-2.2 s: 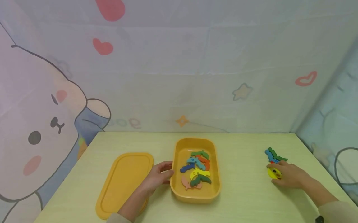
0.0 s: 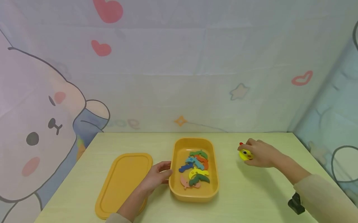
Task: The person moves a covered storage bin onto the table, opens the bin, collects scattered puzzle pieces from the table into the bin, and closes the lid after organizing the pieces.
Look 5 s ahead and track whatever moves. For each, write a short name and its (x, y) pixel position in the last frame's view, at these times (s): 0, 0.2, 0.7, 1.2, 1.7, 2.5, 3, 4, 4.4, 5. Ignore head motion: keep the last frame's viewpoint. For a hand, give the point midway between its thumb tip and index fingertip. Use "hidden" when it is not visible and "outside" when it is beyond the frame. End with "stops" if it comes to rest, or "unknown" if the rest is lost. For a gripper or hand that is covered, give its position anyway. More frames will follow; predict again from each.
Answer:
yellow smiley face puzzle piece: (248, 155) (243, 154) (233, 151) (223, 150) (214, 154) (202, 162) (196, 170) (188, 179) (184, 179) (184, 179)
right hand: (238, 154) (233, 152) (224, 150) (214, 150) (206, 153) (195, 161) (189, 168) (187, 168) (192, 160) (208, 146)

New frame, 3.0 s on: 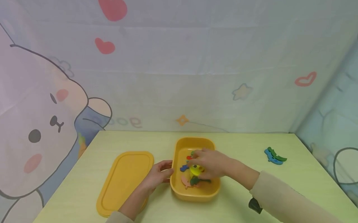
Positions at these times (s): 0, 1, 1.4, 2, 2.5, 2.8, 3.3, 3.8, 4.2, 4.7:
yellow smiley face puzzle piece: (197, 170) (189, 178) (185, 178) stops
right hand: (191, 168) (188, 168) (193, 160) (210, 146) (224, 140) (232, 138) (242, 139) (250, 144) (257, 146) (259, 151)

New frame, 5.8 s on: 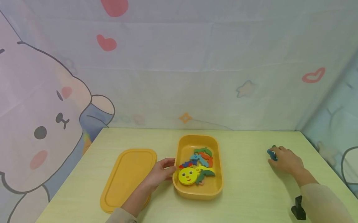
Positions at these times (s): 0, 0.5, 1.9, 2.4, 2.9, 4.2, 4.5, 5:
blue animal puzzle piece: (273, 155) (271, 155) (271, 157) (266, 154) (254, 152) (233, 147) (226, 148) (216, 154)
right hand: (262, 153) (263, 153) (267, 157) (260, 154) (250, 151) (230, 146) (224, 147) (213, 153)

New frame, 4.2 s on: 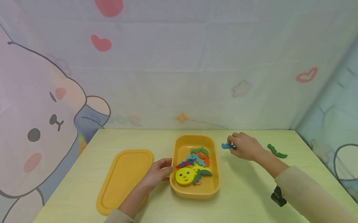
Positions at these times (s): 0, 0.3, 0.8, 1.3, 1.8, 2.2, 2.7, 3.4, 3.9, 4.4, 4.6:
blue animal puzzle piece: (229, 147) (223, 148) (212, 154) (205, 162) (202, 168) (199, 171) (198, 177) (206, 189) stops
right hand: (226, 146) (220, 147) (210, 152) (203, 161) (201, 166) (199, 169) (198, 174) (201, 160) (214, 149) (227, 141) (232, 139)

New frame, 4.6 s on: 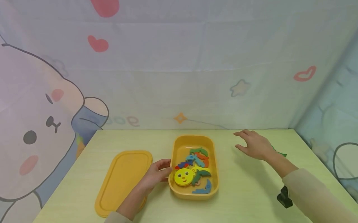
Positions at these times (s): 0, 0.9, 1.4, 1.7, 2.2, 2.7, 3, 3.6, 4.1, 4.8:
green crocodile puzzle piece: (278, 152) (278, 152) (278, 152) (278, 152) (274, 148) (274, 148) (272, 150) (271, 152) (271, 153) (266, 153)
right hand: (231, 139) (250, 135) (258, 138) (261, 141) (265, 147) (264, 148) (263, 150) (263, 151) (264, 153) (259, 152)

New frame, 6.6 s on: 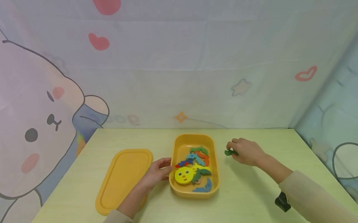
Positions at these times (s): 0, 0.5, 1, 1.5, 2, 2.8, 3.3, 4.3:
green crocodile puzzle piece: (232, 152) (223, 156) (212, 162) (203, 170) (199, 176) (204, 186) stops
right hand: (227, 150) (218, 154) (209, 160) (201, 167) (197, 174) (193, 170) (192, 166) (184, 162)

